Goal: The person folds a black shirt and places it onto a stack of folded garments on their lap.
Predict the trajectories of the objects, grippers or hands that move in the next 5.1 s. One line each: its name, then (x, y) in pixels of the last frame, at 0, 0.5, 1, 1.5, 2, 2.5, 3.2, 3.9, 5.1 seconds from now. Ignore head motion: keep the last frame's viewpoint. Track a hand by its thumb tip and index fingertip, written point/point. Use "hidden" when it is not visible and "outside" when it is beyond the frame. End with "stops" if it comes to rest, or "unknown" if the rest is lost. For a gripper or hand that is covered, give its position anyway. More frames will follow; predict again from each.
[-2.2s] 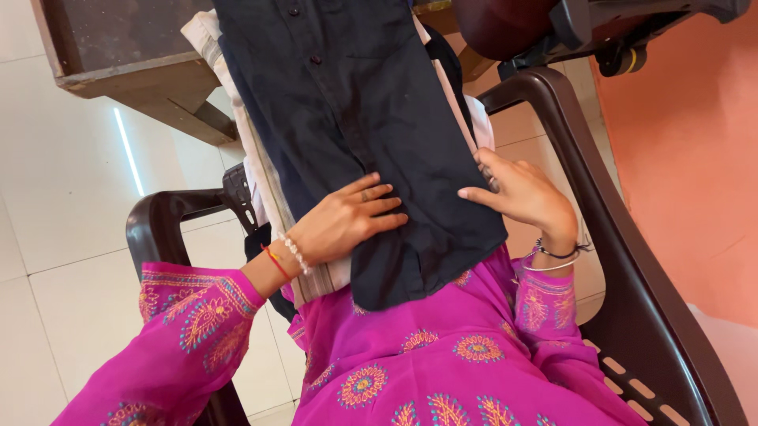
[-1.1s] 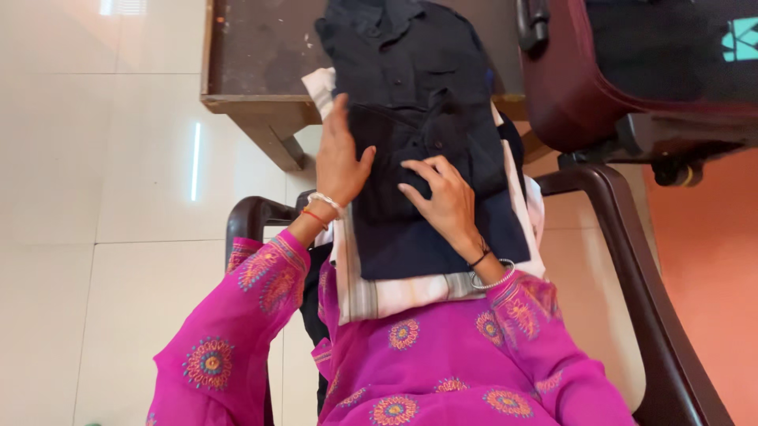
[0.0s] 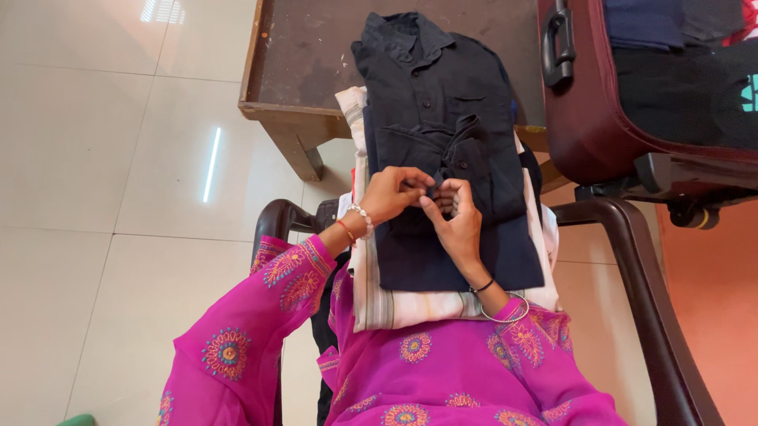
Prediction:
left hand: (422, 191)/(427, 181) (426, 193)/(416, 181) (425, 192)/(415, 181) (424, 195)/(412, 180) (425, 198)/(406, 180) (412, 194)/(400, 180) (416, 198)/(412, 186) (410, 198)/(412, 188) (412, 175)/(407, 168)

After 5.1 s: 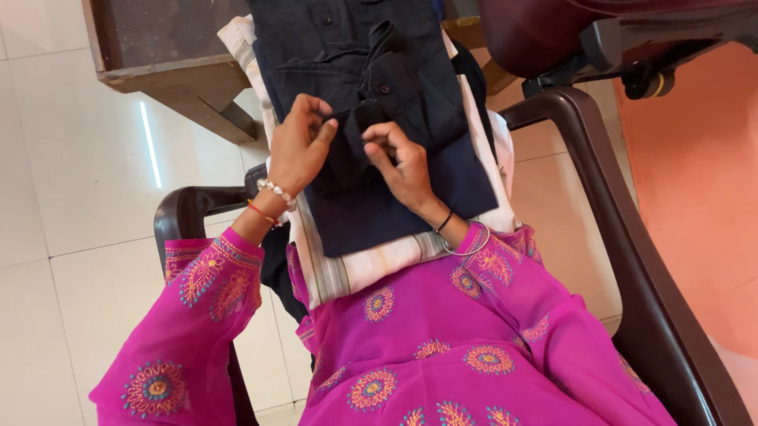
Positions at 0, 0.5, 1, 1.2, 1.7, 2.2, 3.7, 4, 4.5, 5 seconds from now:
black button-up shirt: (355, 59) (356, 63) (356, 61) (357, 61) (357, 60) (355, 62) (374, 51) (426, 78) (381, 176) (372, 186)
left hand: (333, 122)/(325, 115) (359, 124)/(346, 102) (362, 103)/(363, 91) (373, 104)/(365, 96) (377, 110)/(364, 105) (387, 126)/(386, 111) (360, 132)/(367, 58) (412, 234)/(493, 152) (344, 379)/(410, 333) (326, 135)/(314, 125)
right hand: (367, 145)/(367, 138) (395, 110)/(391, 97) (384, 112)/(389, 102) (385, 111)/(390, 102) (385, 112)/(413, 108) (401, 106)/(401, 96) (446, 122)/(433, 77) (579, 166)/(551, 145) (544, 343)/(470, 333) (342, 122)/(346, 120)

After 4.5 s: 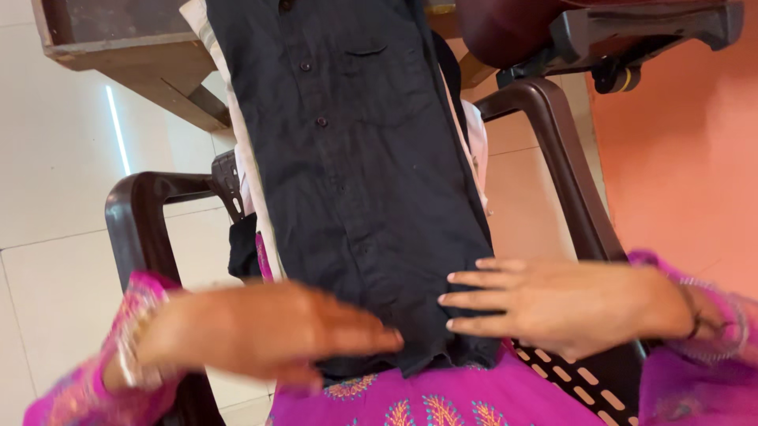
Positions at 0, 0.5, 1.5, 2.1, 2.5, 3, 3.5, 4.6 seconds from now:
black button-up shirt: (361, 166) (356, 176) (366, 179) (369, 183) (360, 181) (363, 184) (366, 169) (362, 173)
left hand: (317, 372)/(386, 327) (309, 122)/(298, 111) (329, 135)/(313, 103) (337, 130)/(309, 106) (334, 123)/(316, 104) (326, 110)/(317, 94) (322, 83)/(318, 86) (319, 70)/(310, 61)
right hand: (520, 339)/(447, 327) (326, 109)/(330, 107) (341, 134)/(341, 125) (344, 132)/(347, 126) (344, 139)/(341, 125) (339, 146)/(336, 120) (339, 81)/(337, 75) (323, 93)/(326, 84)

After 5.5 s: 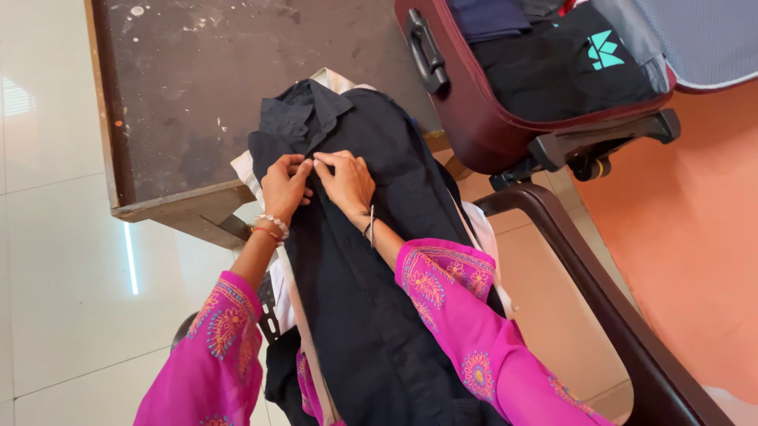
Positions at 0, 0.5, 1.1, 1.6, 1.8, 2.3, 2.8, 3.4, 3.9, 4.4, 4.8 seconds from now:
black button-up shirt: (361, 263) (362, 265) (366, 259) (374, 251) (372, 247) (369, 245) (363, 236) (357, 258) (367, 282) stops
left hand: (308, 161)/(304, 160) (309, 163)/(308, 163) (327, 186)/(306, 153) (357, 316)/(377, 280) (379, 386)/(403, 356) (398, 409)/(422, 381) (398, 409)/(374, 397) (353, 359)/(327, 390) outside/(399, 393) outside/(385, 379) (354, 409)/(376, 380)
right hand: (317, 162)/(319, 156) (316, 160)/(321, 160) (336, 197)/(328, 168) (422, 331)/(394, 288) (476, 374)/(438, 345) (512, 376)/(497, 366) (510, 347)/(482, 341) (464, 333)/(453, 308) (478, 354)/(472, 344) (465, 331)/(447, 319) (472, 330)/(453, 319)

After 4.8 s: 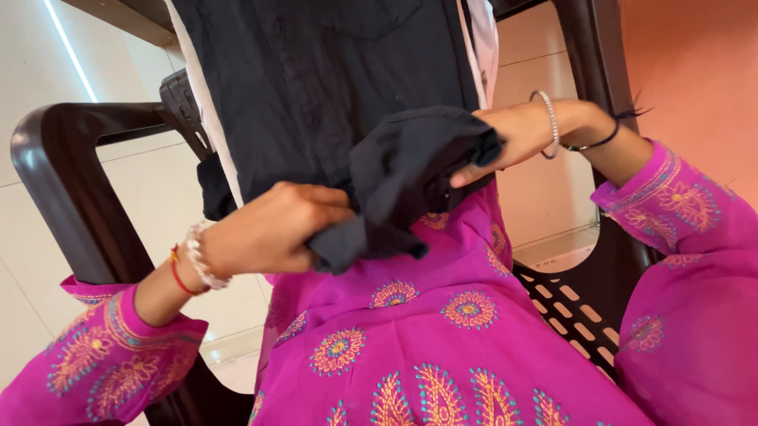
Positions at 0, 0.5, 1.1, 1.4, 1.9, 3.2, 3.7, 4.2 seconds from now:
black button-up shirt: (338, 104) (340, 35) outside outside (327, 0) (334, 13) (330, 7) (325, 15)
right hand: (461, 186)/(440, 172) outside (436, 40)/outside (458, 71)/outside (447, 96)/(437, 30) (435, 6)/outside (422, 10)/outside outside

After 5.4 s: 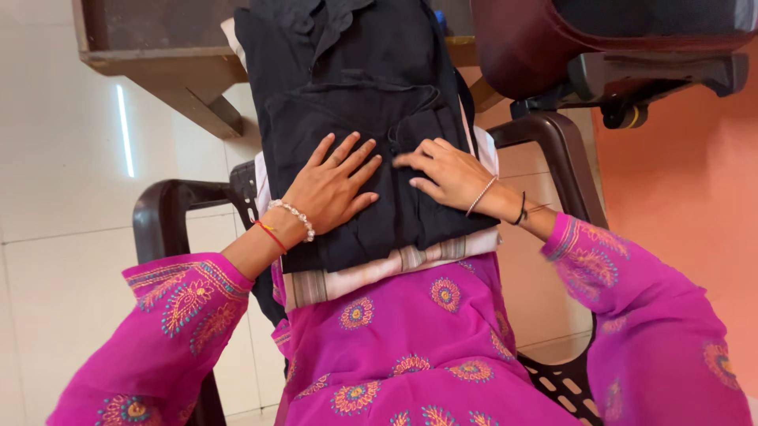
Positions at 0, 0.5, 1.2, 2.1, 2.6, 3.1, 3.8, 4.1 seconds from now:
black button-up shirt: (361, 130) (373, 132) (356, 122) (354, 127) (349, 121) (338, 124) (341, 132) (343, 130)
left hand: (376, 197)/(378, 157) (378, 199)/(381, 160) (375, 196)/(381, 158) (373, 197)/(378, 160) (401, 253)/(418, 204) (400, 251)/(418, 202) (396, 247)/(408, 206) (396, 248)/(407, 208)
right hand: (414, 180)/(401, 159) (435, 151)/(430, 121) (453, 183)/(443, 137) (450, 181)/(441, 137) (329, 173)/(299, 138) (285, 158)/(255, 124) (309, 160)/(288, 134) (310, 160)/(289, 134)

